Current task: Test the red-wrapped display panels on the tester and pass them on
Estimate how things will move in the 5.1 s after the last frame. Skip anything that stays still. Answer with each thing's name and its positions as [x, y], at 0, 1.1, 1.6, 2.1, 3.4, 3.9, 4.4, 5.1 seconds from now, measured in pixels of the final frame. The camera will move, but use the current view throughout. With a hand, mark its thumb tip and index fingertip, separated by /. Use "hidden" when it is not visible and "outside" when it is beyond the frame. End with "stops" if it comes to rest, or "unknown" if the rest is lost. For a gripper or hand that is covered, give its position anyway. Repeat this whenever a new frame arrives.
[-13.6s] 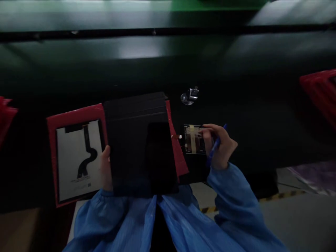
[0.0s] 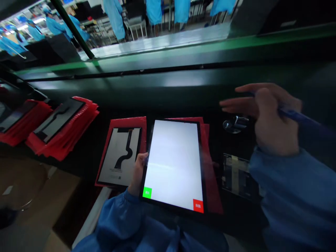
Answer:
display panel with black ribbon cable: hidden hidden hidden [164, 159] [176, 155] stops
blue pen: [294, 115] [295, 194] [276, 183] [274, 191] [283, 150] [214, 176] [211, 177] [226, 170]
orange tester flex cable: hidden [212, 164] [212, 164] [212, 164] [230, 158] hidden hidden hidden
right hand: [251, 88]/[232, 95] [275, 168]/[269, 166] [259, 166]/[252, 165] [249, 165]/[241, 164] [237, 142]/[262, 141] [191, 162]/[206, 167] [190, 162]/[204, 169] [200, 156]/[215, 161]

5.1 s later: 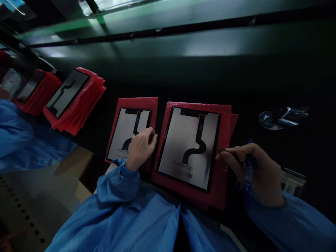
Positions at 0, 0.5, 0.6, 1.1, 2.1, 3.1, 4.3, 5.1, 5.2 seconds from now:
display panel with black ribbon cable: [188, 148] [188, 148] [188, 148] [181, 146] [130, 129] stops
red bubble-wrap sleeve: [191, 153] [191, 154] [191, 154] [183, 151] [131, 130] stops
blue pen: [248, 175] [244, 173] [244, 173] [245, 173] [268, 208] [223, 185] [231, 174] stops
left hand: [155, 135]/[155, 139] [160, 136]/[160, 135] [162, 135]/[161, 133] [160, 129]/[157, 130] [150, 135]/[151, 133] [181, 124]/[187, 120] [200, 137]/[193, 147] [206, 146]/[199, 149] [205, 145]/[200, 150]
right hand: [218, 153]/[236, 162] [217, 153]/[233, 161] [217, 153]/[233, 161] [220, 152]/[229, 159] [242, 175]/[237, 164] [199, 158]/[206, 164] [205, 145]/[224, 150] [206, 145]/[224, 153] [206, 146]/[224, 154]

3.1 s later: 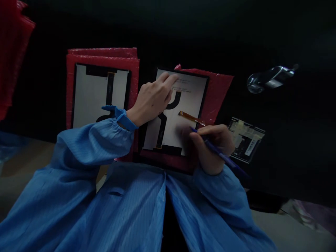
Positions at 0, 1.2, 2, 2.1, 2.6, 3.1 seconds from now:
blue pen: [219, 153] [230, 141] [229, 141] [229, 141] [226, 138] [225, 140]
orange tester flex cable: [192, 119] [202, 118] hidden hidden hidden hidden
left hand: [171, 91]/[178, 86] [204, 104]/[191, 118] [205, 115]/[194, 119] [204, 114]/[195, 120] [203, 116]/[197, 121] [204, 119]/[194, 124]
right hand: [195, 129]/[200, 135] [204, 114]/[223, 117] [203, 114]/[222, 121] [203, 114]/[222, 122] [202, 116]/[219, 123] [200, 121]/[215, 123]

